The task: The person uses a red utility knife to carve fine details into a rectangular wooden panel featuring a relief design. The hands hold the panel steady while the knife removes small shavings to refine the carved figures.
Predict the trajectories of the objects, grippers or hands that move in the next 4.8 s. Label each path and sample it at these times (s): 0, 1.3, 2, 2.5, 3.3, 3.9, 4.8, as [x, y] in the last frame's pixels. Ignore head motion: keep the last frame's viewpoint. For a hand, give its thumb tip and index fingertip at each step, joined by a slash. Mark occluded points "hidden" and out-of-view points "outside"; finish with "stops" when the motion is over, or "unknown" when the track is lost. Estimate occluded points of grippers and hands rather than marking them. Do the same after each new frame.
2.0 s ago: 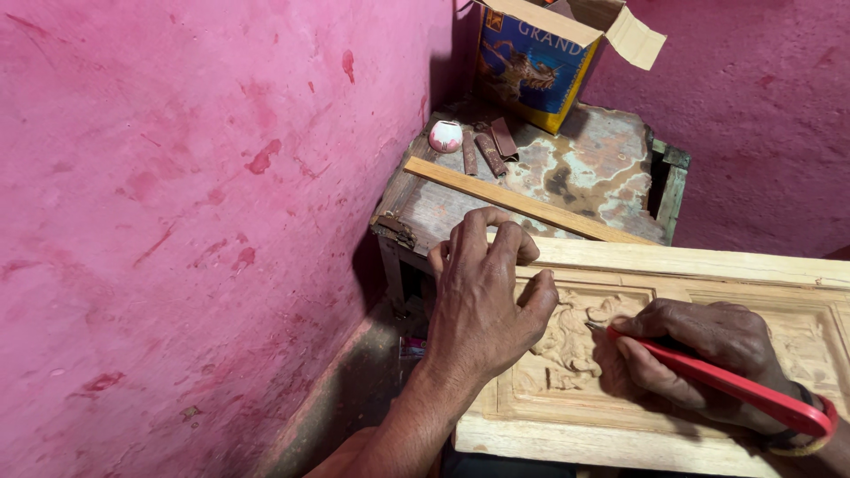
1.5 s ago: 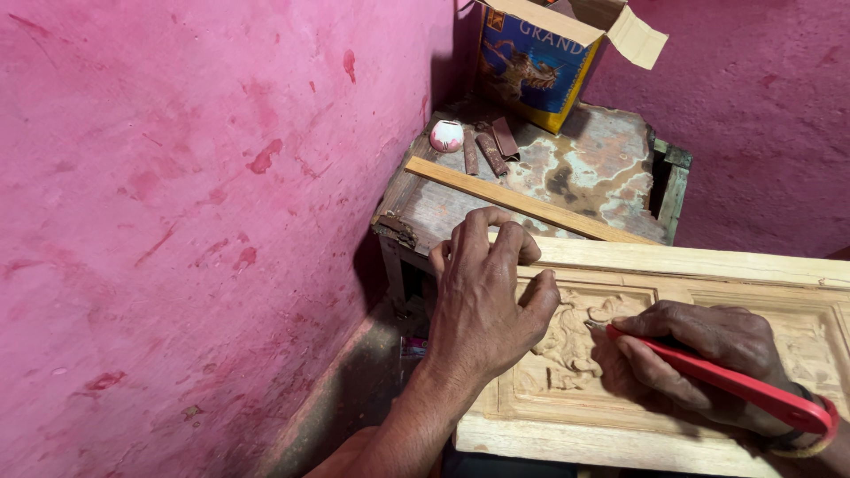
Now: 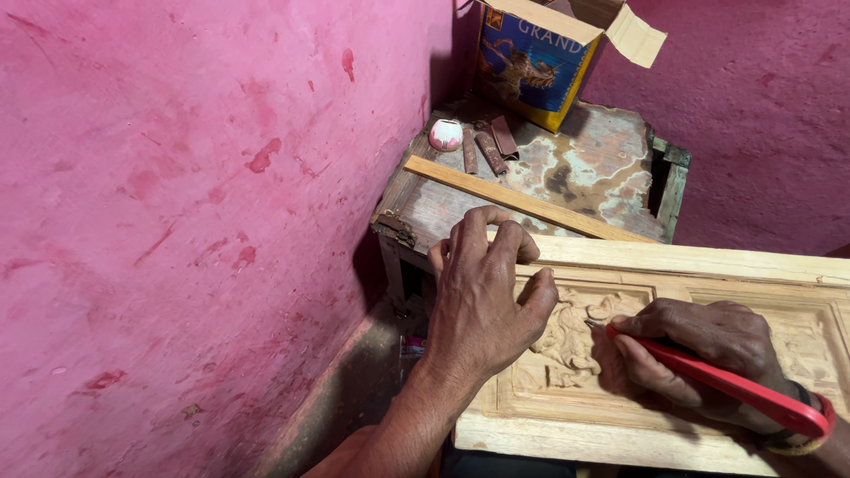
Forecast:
red utility knife: [712, 374] [712, 370] [711, 370] [712, 368] [743, 340] [725, 365] [722, 376]
right hand: [621, 342]/[624, 333] [627, 342]/[626, 331] [625, 343]/[624, 328] [611, 344]/[615, 331] [660, 318]/[654, 318] [655, 365]/[648, 359] [627, 371]/[622, 355]

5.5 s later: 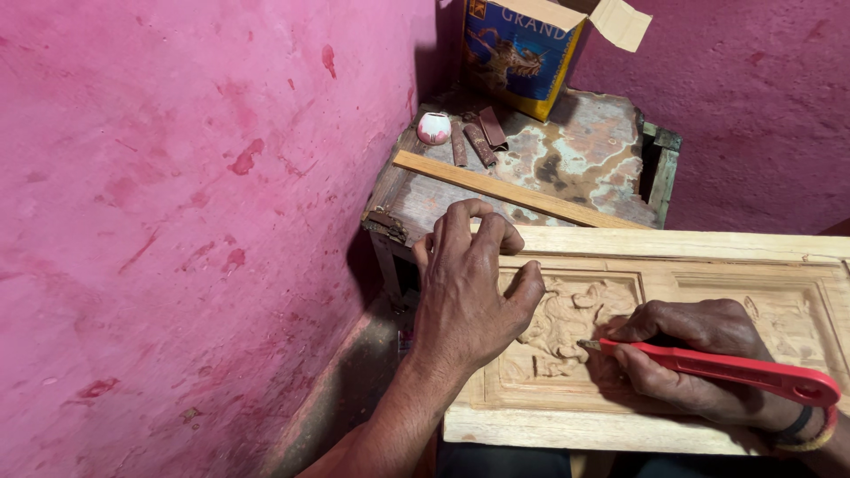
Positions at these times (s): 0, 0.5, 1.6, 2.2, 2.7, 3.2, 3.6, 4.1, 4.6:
right hand: [619, 359]/[617, 351] [619, 357]/[614, 348] [601, 351]/[608, 353] [621, 353]/[616, 345] [612, 354]/[602, 352] [606, 361]/[605, 354] [593, 361]/[602, 357] [611, 357]/[605, 346] [589, 356]/[603, 350]

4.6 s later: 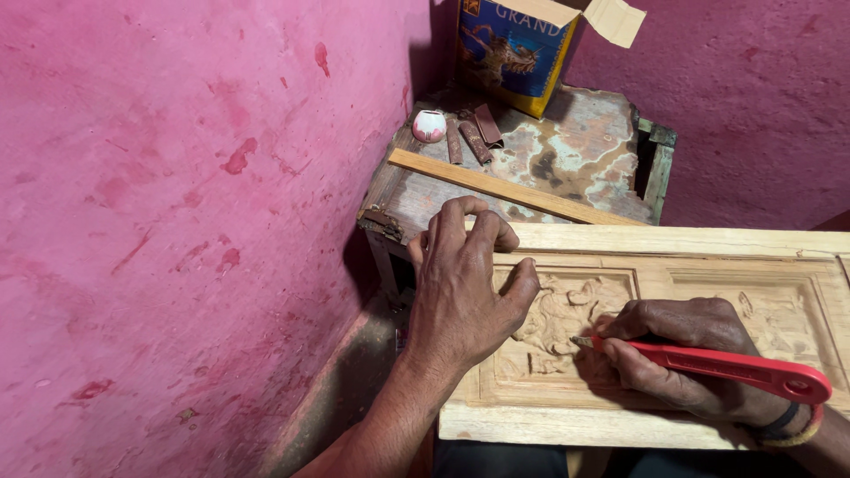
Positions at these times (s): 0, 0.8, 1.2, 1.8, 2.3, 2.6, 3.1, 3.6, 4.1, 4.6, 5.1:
right hand: [585, 353]/[599, 347] [586, 354]/[599, 347] [605, 361]/[604, 358] [606, 355]/[603, 346] [612, 349]/[607, 343] [612, 351]/[607, 340] [602, 362]/[606, 357] [595, 349]/[598, 346] stops

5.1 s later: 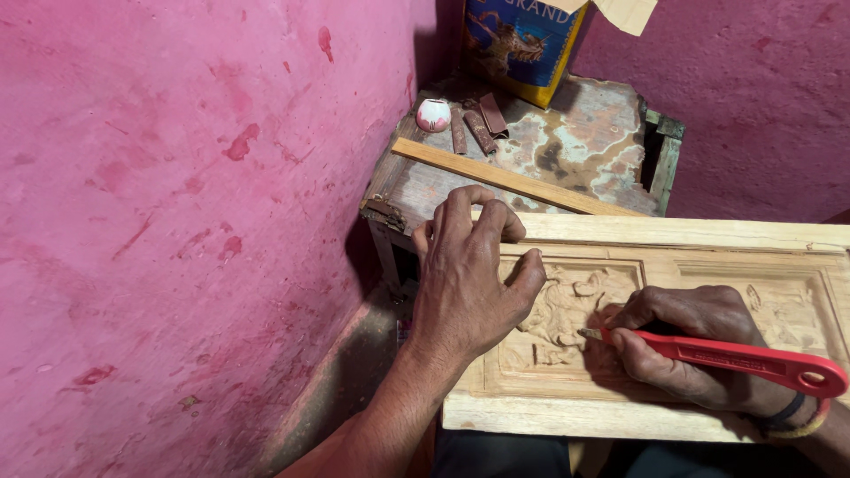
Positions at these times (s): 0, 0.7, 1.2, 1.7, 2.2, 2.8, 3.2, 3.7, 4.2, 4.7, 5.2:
red utility knife: [716, 355] [753, 296] [751, 273] [734, 293] [715, 294] [705, 294] [700, 282] stops
right hand: [603, 343]/[602, 349] [683, 276]/[673, 286] [690, 260]/[677, 269] [666, 300]/[657, 301] [656, 301]/[655, 301] [647, 305]/[635, 299] [641, 295]/[629, 290] [646, 297]/[632, 293] [649, 300]/[640, 297] [647, 297]/[630, 292] [644, 298]/[629, 289]

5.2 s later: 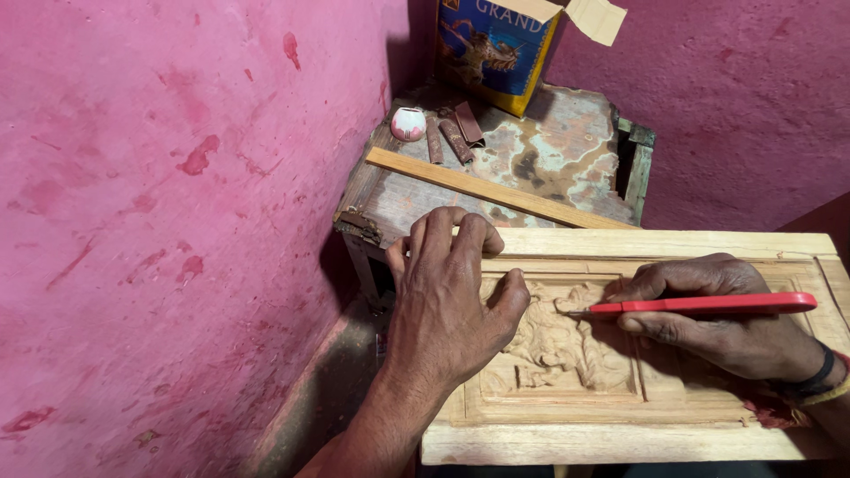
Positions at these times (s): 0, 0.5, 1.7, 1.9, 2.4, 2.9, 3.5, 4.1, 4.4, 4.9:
red utility knife: [693, 305] [695, 305] [693, 305] [694, 307] [695, 308] [697, 306] [714, 278] [739, 255] [724, 270] [710, 299]
right hand: [635, 317]/[618, 307] [635, 319]/[620, 310] [634, 318]/[625, 314] [639, 320]/[625, 313] [636, 320]/[623, 313] [634, 318]/[624, 313] [664, 272]/[651, 280] [696, 239]/[658, 265] [664, 262]/[642, 274] [648, 318]/[640, 310]

